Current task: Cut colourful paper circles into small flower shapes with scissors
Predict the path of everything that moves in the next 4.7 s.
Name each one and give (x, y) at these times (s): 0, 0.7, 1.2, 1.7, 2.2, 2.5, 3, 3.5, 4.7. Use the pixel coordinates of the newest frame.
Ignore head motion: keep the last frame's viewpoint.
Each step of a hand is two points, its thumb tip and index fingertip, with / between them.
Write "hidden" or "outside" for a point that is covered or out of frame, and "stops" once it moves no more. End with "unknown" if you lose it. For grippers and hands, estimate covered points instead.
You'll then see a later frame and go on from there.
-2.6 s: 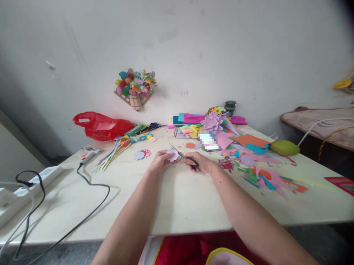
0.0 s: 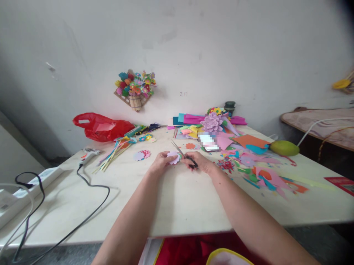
black-handled scissors: (185, 156) (188, 151) (189, 152) (191, 152) (191, 153) (194, 150) (190, 152) (185, 161) (185, 163)
lilac paper flower cutout: (174, 158) (179, 158) (176, 154) (141, 152) (140, 155) stops
light blue paper circle: (176, 159) (176, 159) (176, 159) (176, 159) (176, 159) (176, 157) (174, 154) (174, 151) (176, 151)
left hand: (177, 156)/(175, 158) (174, 149)/(178, 159) (176, 153)/(171, 156) (140, 151)/(137, 153) (172, 155)/(169, 153) (175, 159)/(172, 156) (170, 156)/(170, 154) (175, 151)/(171, 153) (177, 154)/(175, 155)
right hand: (181, 162)/(185, 163) (183, 159)/(184, 152) (185, 158)/(185, 152) (183, 155)/(187, 152) (182, 154)/(186, 153) (186, 152)/(189, 152) (187, 158)/(190, 154) (186, 163)/(185, 160) (192, 145)/(191, 146)

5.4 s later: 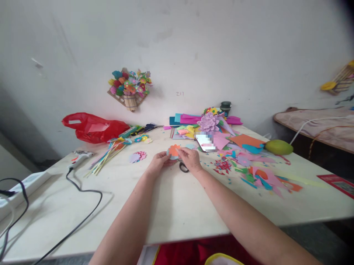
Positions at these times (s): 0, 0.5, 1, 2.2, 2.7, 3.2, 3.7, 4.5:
left hand: (173, 155)/(173, 155) (174, 157)/(176, 155) (170, 153)/(176, 156) (176, 157)/(177, 160) (172, 151)/(176, 159) (177, 157)/(174, 161) stops
right hand: (177, 151)/(176, 152) (179, 153)/(180, 155) stops

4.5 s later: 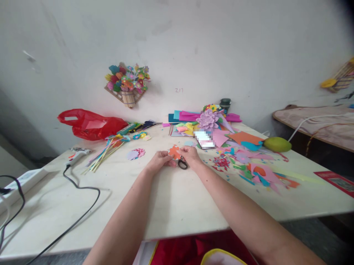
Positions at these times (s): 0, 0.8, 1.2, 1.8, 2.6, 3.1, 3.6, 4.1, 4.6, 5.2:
left hand: (175, 155)/(174, 159) (172, 155)/(169, 159) (172, 155)/(170, 158) (172, 155)/(170, 157) (173, 154)/(169, 158) (174, 154)/(170, 157) (174, 154)/(172, 156) (172, 152)/(168, 155) stops
right hand: (176, 150)/(178, 153) (179, 149)/(177, 151) (178, 152)/(177, 154) (178, 152)/(177, 153) (174, 151)/(175, 156) (174, 152)/(177, 155) (174, 151)/(177, 155) (193, 142)/(196, 138) (196, 143)/(207, 138) (197, 141)/(205, 132)

